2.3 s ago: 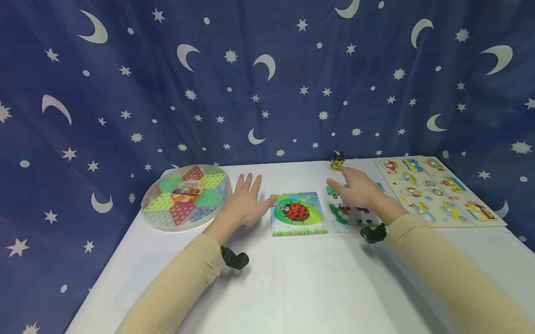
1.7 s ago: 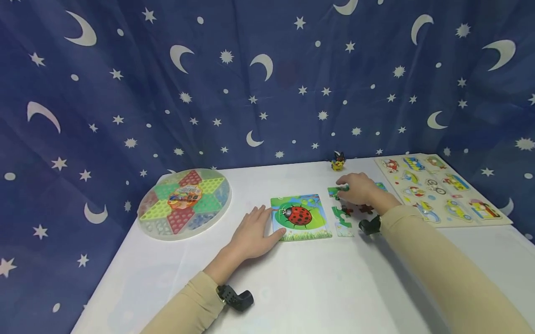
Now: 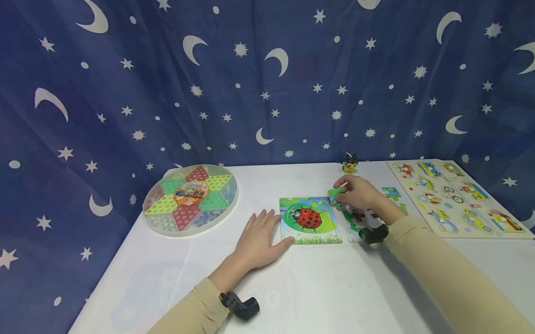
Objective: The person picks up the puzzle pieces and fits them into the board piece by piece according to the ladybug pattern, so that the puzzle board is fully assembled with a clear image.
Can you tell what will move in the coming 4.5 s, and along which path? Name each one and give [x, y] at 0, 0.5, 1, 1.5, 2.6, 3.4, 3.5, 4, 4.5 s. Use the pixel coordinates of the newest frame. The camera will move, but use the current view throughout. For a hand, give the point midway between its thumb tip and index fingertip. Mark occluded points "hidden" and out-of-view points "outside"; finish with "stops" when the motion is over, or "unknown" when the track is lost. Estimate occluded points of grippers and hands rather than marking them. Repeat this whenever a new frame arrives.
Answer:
green corner puzzle piece: [336, 193] [322, 199] [312, 200] [305, 202] [291, 201] stops
right hand: [334, 193] [320, 199] [311, 200] [302, 202] [295, 203] [300, 199] [304, 198] [337, 192] [368, 190]

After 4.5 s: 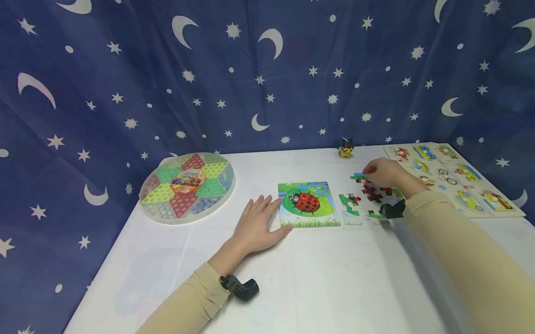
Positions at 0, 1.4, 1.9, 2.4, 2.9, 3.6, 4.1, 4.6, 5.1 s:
blue and green edge puzzle piece: [359, 177] [356, 177] [345, 175] [328, 180] [317, 186] [310, 187] [307, 187] stops
right hand: [364, 176] [361, 182] [347, 175] [331, 181] [320, 187] [311, 187] [308, 187] stops

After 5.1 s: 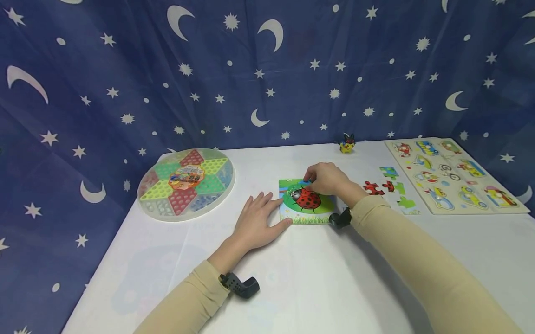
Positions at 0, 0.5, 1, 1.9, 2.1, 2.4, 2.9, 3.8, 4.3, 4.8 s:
right hand: [305, 185] [304, 187] [303, 190] [310, 184] [319, 179] [331, 177] [342, 177] [387, 169] [391, 174] unknown

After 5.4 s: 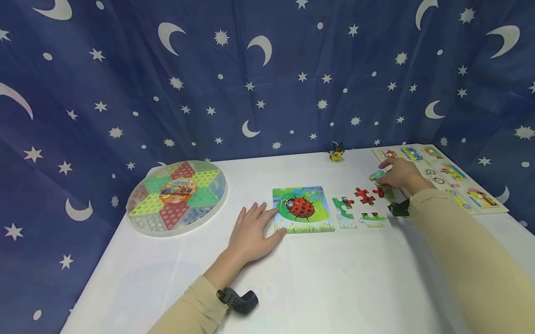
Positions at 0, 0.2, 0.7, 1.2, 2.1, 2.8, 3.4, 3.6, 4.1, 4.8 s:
blue and lime corner puzzle piece: [379, 173] [380, 175] [372, 176] [360, 178] [337, 181] [325, 186] [317, 189] [316, 191] [315, 192] [311, 193]
right hand: [378, 176] [379, 177] [371, 176] [358, 177] [335, 181] [323, 185] [316, 189] [314, 191] [311, 194] [310, 197]

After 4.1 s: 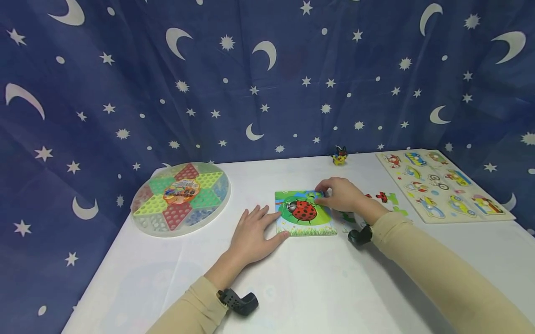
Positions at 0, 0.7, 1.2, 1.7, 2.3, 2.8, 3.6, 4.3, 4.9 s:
right hand: [314, 197] [312, 200] [313, 201] [312, 201] [311, 200] [310, 199] [326, 193] [343, 202] [345, 207]

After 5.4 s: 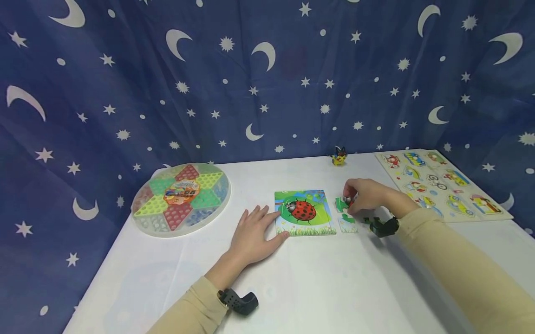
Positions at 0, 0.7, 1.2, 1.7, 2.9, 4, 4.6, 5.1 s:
green puzzle piece with ladybug head: [344, 203] [336, 196] [322, 206] [312, 208] [296, 206] [288, 207] stops
right hand: [345, 206] [334, 198] [321, 205] [315, 207] [301, 207] [292, 209] [289, 216] [290, 215]

